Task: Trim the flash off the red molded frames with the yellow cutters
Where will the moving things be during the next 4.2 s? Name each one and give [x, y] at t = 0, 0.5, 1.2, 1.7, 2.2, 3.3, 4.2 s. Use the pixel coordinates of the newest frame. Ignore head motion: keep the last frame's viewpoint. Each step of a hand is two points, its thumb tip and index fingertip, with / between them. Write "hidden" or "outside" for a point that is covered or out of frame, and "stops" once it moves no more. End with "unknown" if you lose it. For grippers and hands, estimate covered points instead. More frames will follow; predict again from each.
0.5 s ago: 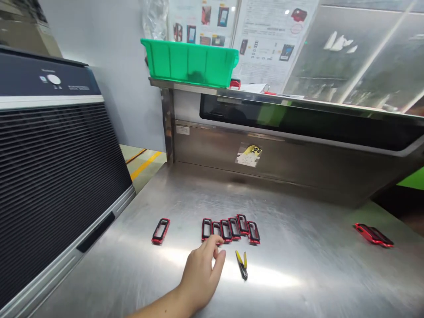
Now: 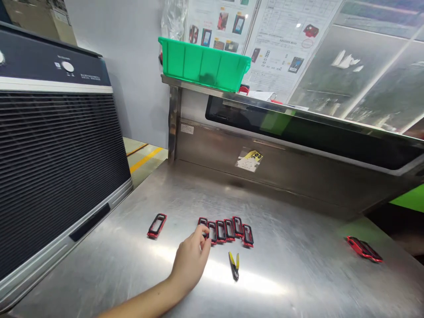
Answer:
red and black molded frame: [203, 225] [202, 221] [234, 275] [235, 276] [223, 281] [230, 274] [227, 273]
left hand: [205, 238]/[209, 236] [202, 235]/[203, 238] [233, 296]/[235, 301] [234, 296]/[239, 295] [226, 275]/[220, 290] [231, 277]/[236, 278] [234, 286]/[232, 295]

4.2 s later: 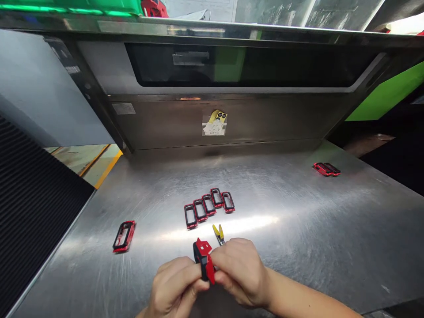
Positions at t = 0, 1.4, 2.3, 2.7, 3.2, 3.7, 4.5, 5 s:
red and black molded frame: [204, 261] [207, 265] [206, 272] [205, 272] [194, 258] [199, 256] [203, 261] [200, 270]
left hand: [205, 281]/[207, 289] [197, 249]/[194, 282] [197, 247]/[204, 267] [198, 250]/[202, 268] [186, 237]/[196, 254] [196, 260]/[200, 232] [201, 252]/[210, 272] [204, 247]/[214, 278]
right hand: [220, 280]/[205, 270] [207, 256]/[214, 280] [207, 259]/[213, 284] [208, 260]/[212, 284] [204, 282]/[195, 286] [205, 266]/[206, 276] [210, 256]/[207, 270] [205, 256]/[211, 279]

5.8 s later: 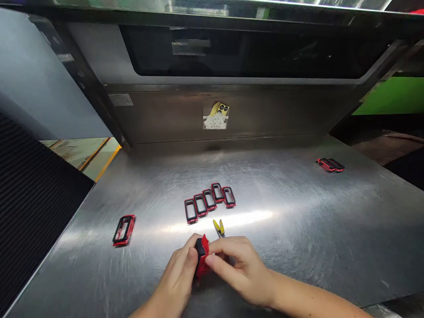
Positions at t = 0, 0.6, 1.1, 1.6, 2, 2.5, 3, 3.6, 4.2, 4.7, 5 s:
red and black molded frame: [201, 257] [201, 265] [202, 263] [200, 265] [197, 259] [203, 256] [217, 233] [249, 222] [252, 219] stops
red and black molded frame: [191, 211] [191, 211] [191, 211] [191, 211] [191, 211] [191, 211] [191, 211] [189, 211] [217, 255] [215, 269] [209, 268]
left hand: [199, 245]/[211, 258] [195, 286]/[206, 243] [196, 281]/[211, 240] [200, 265]/[214, 264] [187, 257]/[204, 253] [194, 265]/[205, 248] [192, 236]/[191, 216] [192, 219]/[188, 200] [203, 258]/[199, 248] [204, 300]/[207, 255] [210, 293]/[209, 258]
right hand: [206, 258]/[202, 269] [217, 277]/[205, 272] [218, 276]/[206, 276] [211, 278]/[202, 278] [210, 283]/[199, 270] [210, 278]/[202, 259] [221, 236]/[212, 228] [249, 211]/[252, 221] [217, 271]/[211, 254] [216, 275]/[211, 259] [216, 266]/[207, 253]

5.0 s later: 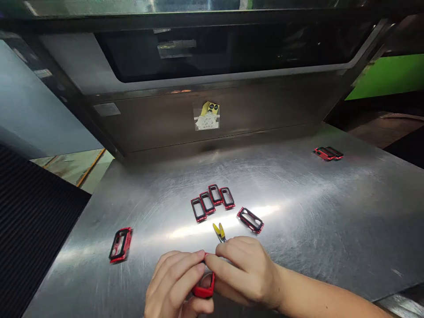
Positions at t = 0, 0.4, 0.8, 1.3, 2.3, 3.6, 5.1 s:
red and black molded frame: [204, 283] [201, 258] [212, 269] [214, 278] [215, 275] [204, 267] hidden
left hand: [209, 309]/[205, 270] [187, 255]/[199, 252] [205, 275]/[211, 251] [209, 281]/[218, 256] [206, 291]/[214, 262] [199, 264]/[201, 287] [205, 249]/[208, 267]
right hand: [213, 279]/[204, 264] [210, 284]/[206, 256] [215, 289]/[215, 284] [216, 314]/[209, 287] [219, 311]/[211, 283] [207, 243]/[201, 248] [320, 202]/[312, 191]

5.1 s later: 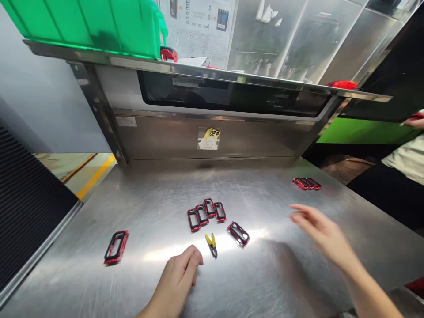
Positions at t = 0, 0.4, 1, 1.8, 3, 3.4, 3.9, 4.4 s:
red and black molded frame: [238, 233] [269, 213] hidden hidden hidden hidden hidden hidden
red and black molded frame: [220, 212] [220, 212] [220, 212] [218, 209] [200, 276] [203, 278] [202, 278] [206, 282]
left hand: [201, 252]/[201, 272] [201, 253]/[201, 273] [210, 265]/[203, 288] [199, 250]/[201, 263] [193, 283]/[203, 248] [199, 272]/[202, 267] [198, 273]/[203, 262] [204, 265]/[204, 301]
right hand: [295, 219]/[291, 211] [268, 219]/[267, 209] unknown

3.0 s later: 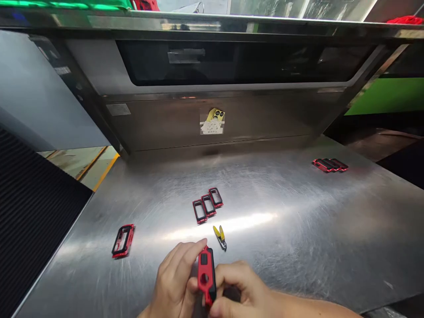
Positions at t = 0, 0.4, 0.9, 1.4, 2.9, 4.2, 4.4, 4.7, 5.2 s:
red and black molded frame: [206, 276] [210, 278] [209, 278] [215, 280] [212, 262] [211, 287] [211, 286] [211, 284] [209, 277]
left hand: [197, 289]/[207, 248] [203, 276]/[208, 266] [202, 277]/[208, 261] [210, 265]/[211, 301] [208, 250]/[197, 276] [203, 275]/[222, 286] [204, 282]/[222, 282] [210, 286]/[223, 284] [212, 285]/[222, 280]
right hand: outside/[216, 313] [217, 291]/[212, 301] [216, 297]/[213, 309] [219, 261]/[218, 288] [218, 264]/[220, 277] [213, 291]/[229, 301] [214, 290]/[230, 300] [213, 289]/[228, 299] [213, 282]/[226, 295]

